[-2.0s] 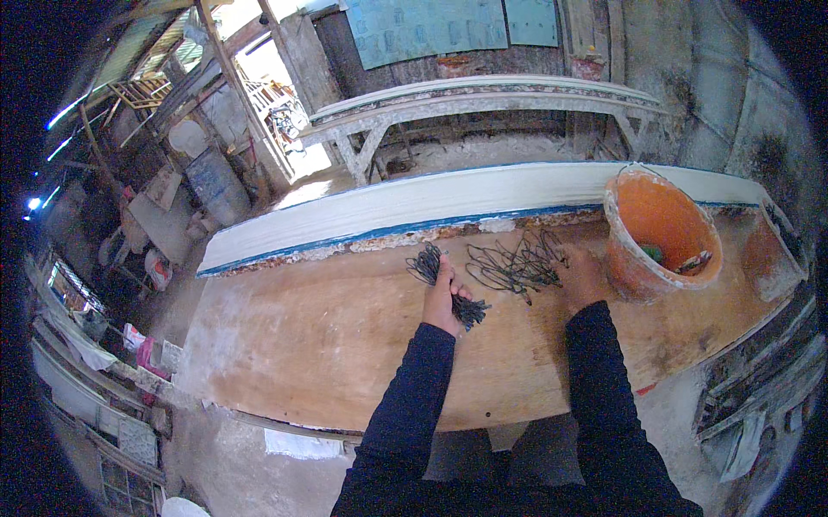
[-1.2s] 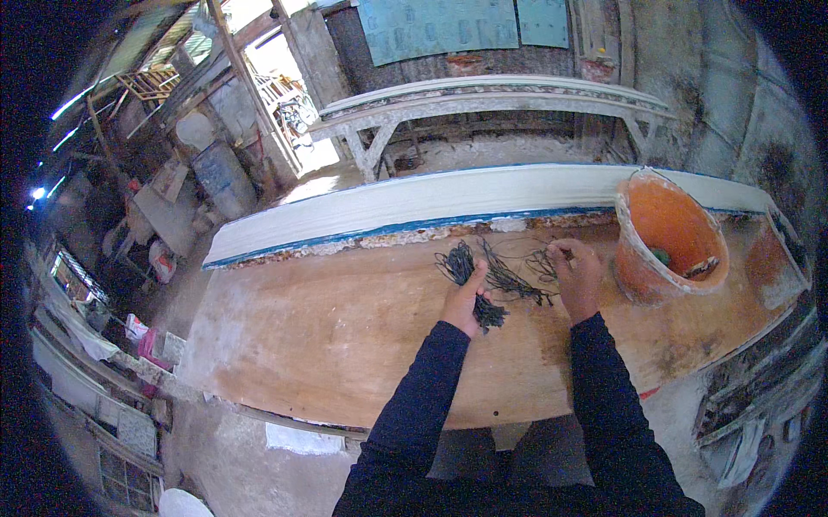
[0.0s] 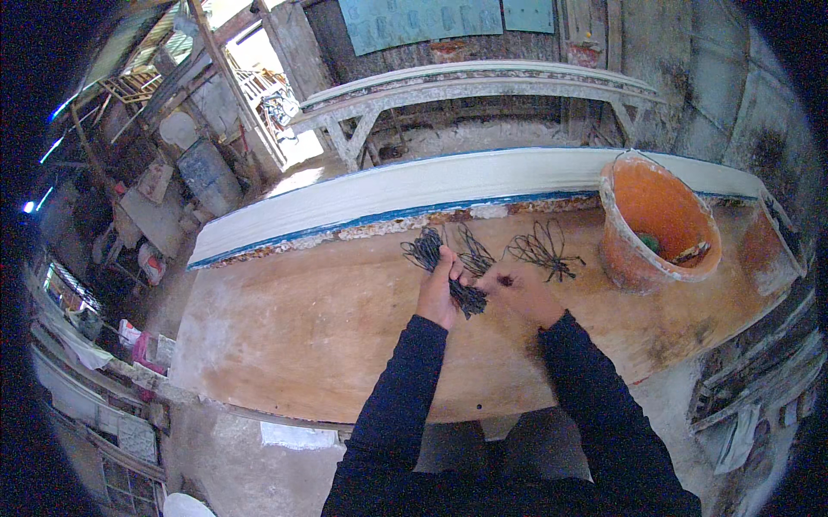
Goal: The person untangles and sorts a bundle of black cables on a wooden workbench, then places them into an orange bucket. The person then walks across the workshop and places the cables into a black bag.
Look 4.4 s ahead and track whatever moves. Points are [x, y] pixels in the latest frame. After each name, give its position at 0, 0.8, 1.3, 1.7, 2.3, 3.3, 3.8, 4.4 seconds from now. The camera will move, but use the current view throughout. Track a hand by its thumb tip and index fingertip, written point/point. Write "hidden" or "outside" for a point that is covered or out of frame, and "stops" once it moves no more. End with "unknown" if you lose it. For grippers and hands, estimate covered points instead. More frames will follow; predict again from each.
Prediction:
black cable loop: hidden hidden [496, 262] [471, 266] [460, 272] hidden hidden hidden
black cable loop: hidden hidden hidden hidden hidden [549, 248] [509, 246] [470, 262]
left hand: [444, 246]/[454, 259] [441, 244]/[452, 259] [444, 245]/[455, 258] [450, 249]/[465, 255] [461, 251]/[466, 255] [437, 244]/[447, 248] [459, 249]/[466, 254] [465, 254]/[465, 257]
right hand: [489, 277]/[493, 280] [505, 274]/[508, 267] [513, 266]/[516, 262] [496, 278]/[488, 270] [478, 293]/[470, 285] [559, 266]/[561, 260] [515, 257]/[518, 256] [485, 286]/[487, 284]

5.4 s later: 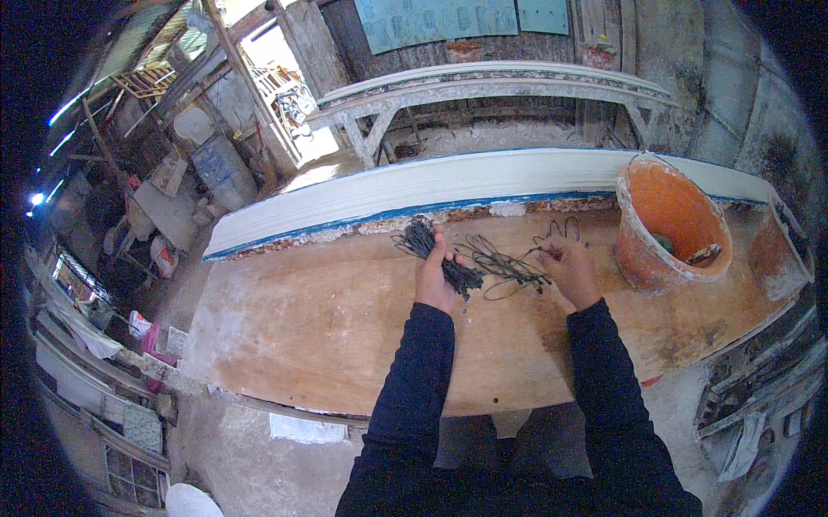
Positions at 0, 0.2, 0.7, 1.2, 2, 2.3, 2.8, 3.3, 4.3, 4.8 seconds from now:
bundle of black cable loops: [439, 258] [448, 260] [454, 261] [486, 273] [462, 265] [465, 268] [462, 269] [477, 278] stops
black cable loop: [530, 252] [524, 246] [531, 230] [510, 251] [521, 238] [501, 254] hidden hidden hidden hidden
black cable loop: hidden hidden hidden hidden hidden hidden hidden [503, 251] [512, 247] [543, 217]
left hand: [439, 235]/[444, 230] [449, 238]/[455, 240] [461, 242]/[464, 243] [512, 270]/[500, 267] [472, 250]/[472, 237] [474, 249]/[479, 247] [461, 245]/[471, 255] [481, 265]/[486, 274] [495, 268]/[498, 272] [485, 259]/[491, 271]
right hand: [537, 253]/[541, 252] [545, 242]/[546, 245] [554, 232]/[557, 242] [528, 250]/[532, 258] [542, 245]/[551, 258] [513, 266]/[521, 276] [522, 245]/[498, 266] [508, 263]/[504, 260] [509, 269]/[514, 246] [529, 253]/[542, 230]

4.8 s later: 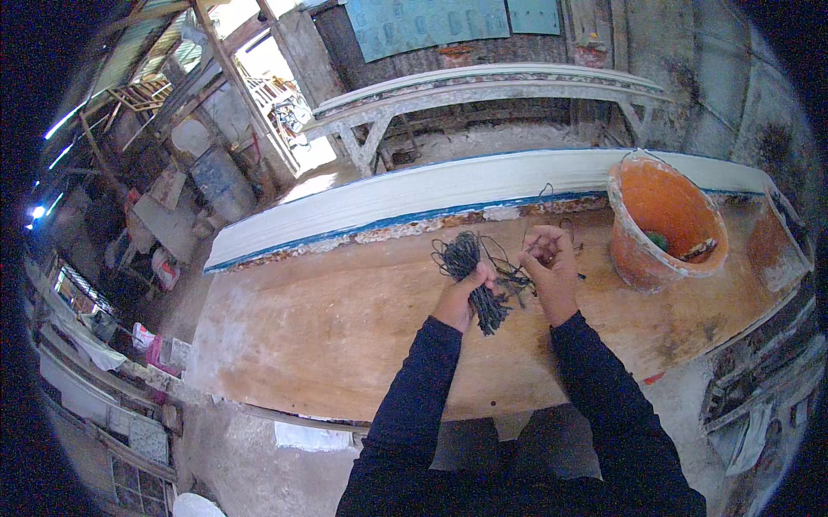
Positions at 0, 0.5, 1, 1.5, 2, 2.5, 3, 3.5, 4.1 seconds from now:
bundle of black cable loops: [474, 280] [463, 273] [470, 271] [470, 271] [467, 271] [441, 264] [447, 266] [468, 271] [452, 266]
black cable loop: [536, 220] [527, 219] [490, 256] [484, 264] [475, 262] hidden hidden hidden hidden
black cable loop: hidden hidden hidden hidden hidden [553, 244] [541, 246] [484, 252] hidden
left hand: [479, 264]/[486, 275] [459, 247]/[470, 267] [489, 264]/[483, 256] [492, 266]/[483, 261] [482, 258]/[483, 259] [442, 244]/[451, 240] [449, 244]/[460, 246] [487, 258]/[483, 253] [456, 247]/[460, 247]
right hand: [523, 256]/[535, 233] [519, 264]/[529, 231] [499, 296]/[490, 264] [493, 287]/[493, 266] [492, 291]/[483, 271] [553, 257]/[557, 242] [545, 248]/[546, 237] [497, 284]/[493, 270] [534, 245]/[538, 234]

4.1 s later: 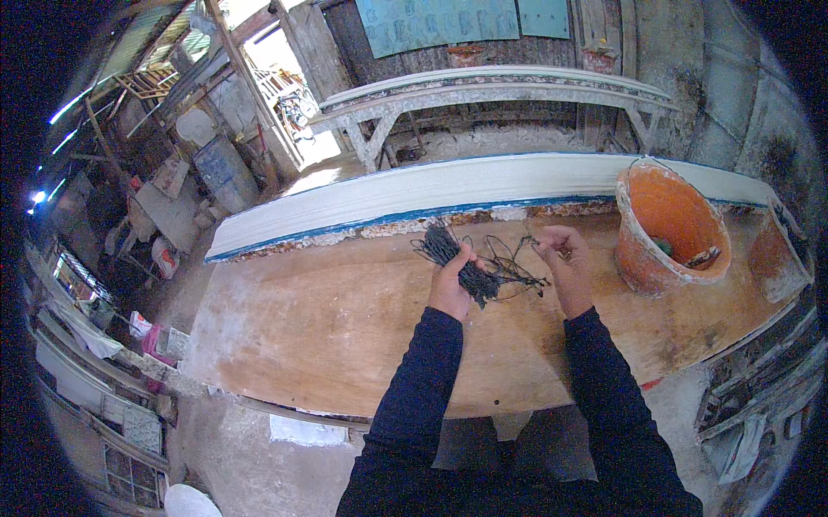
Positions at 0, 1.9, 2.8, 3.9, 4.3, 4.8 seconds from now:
bundle of black cable loops: [458, 264] [427, 259] [449, 264] [468, 268] [460, 265] [446, 256]
black cable loop: hidden [499, 271] [499, 237] [494, 241] [489, 246] [508, 238]
left hand: [463, 246]/[466, 246] [428, 241]/[427, 224] [449, 240]/[454, 241] [470, 255]/[482, 245] [464, 245]/[476, 247] [447, 240]/[452, 236]
right hand: [541, 246]/[545, 235] [519, 294]/[511, 272] [518, 265]/[516, 248] [518, 264]/[518, 252] [504, 279]/[503, 262] [520, 263]/[519, 250]

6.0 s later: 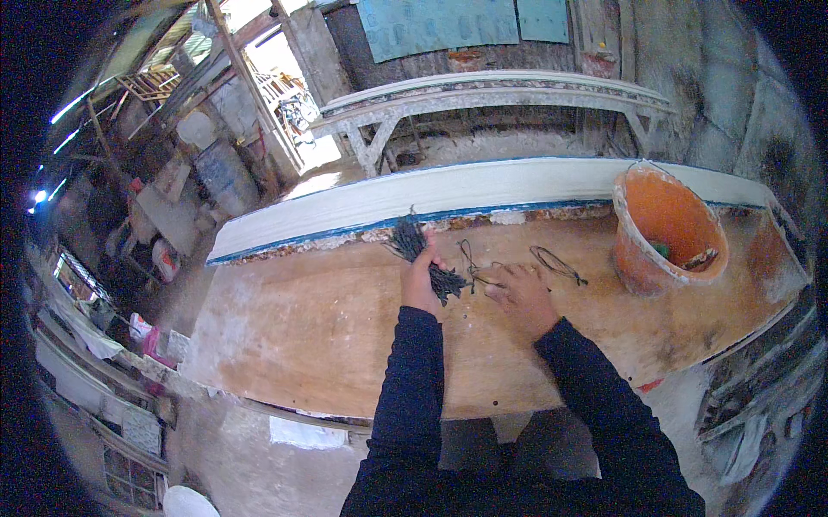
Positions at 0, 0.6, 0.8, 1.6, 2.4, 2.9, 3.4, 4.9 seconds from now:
bundle of black cable loops: [427, 260] [441, 264] [449, 267] [454, 266] [431, 263] [443, 265] [478, 274] [443, 265]
black cable loop: [470, 262] [485, 249] [476, 255] [463, 255] hidden hidden hidden hidden
black cable loop: hidden hidden hidden hidden [511, 269] [522, 254] [494, 263] hidden
left hand: [431, 240]/[436, 240] [442, 246]/[447, 249] [456, 246]/[462, 250] [467, 254]/[466, 256] [435, 243]/[434, 250] [447, 246]/[447, 253] [494, 264]/[490, 263] [444, 246]/[446, 260]
right hand: [493, 288]/[490, 268] [488, 284]/[491, 264] [488, 288]/[488, 267] [487, 299]/[481, 282] [534, 285]/[536, 279] [534, 258]/[538, 255] [506, 271]/[505, 274] [530, 270]/[531, 262]

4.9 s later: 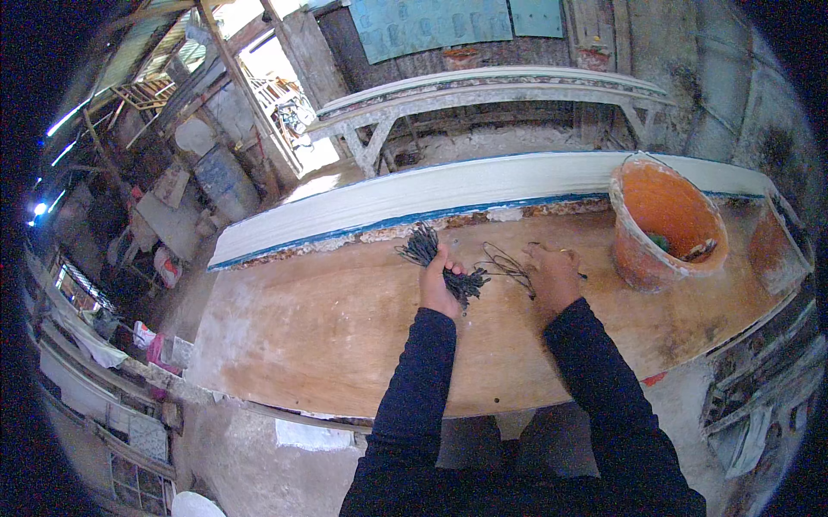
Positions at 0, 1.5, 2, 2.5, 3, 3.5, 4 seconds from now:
bundle of black cable loops: [441, 264] [470, 270] [457, 268] [458, 267] [467, 270] [466, 270] [451, 267]
black cable loop: [508, 264] [484, 261] hidden hidden hidden hidden hidden
black cable loop: hidden hidden [501, 264] [514, 268] [475, 253] [473, 262] hidden
left hand: [442, 245]/[443, 258] [460, 250]/[475, 255] [460, 252]/[463, 257] [459, 250]/[461, 256] [467, 250]/[485, 250] [475, 256]/[474, 259] [460, 248]/[460, 240]
right hand: [528, 266]/[529, 258] [498, 278]/[498, 276] [514, 265]/[513, 261] [529, 265]/[531, 265] [495, 280]/[493, 274] [494, 282]/[494, 282] [568, 265]/[569, 260]

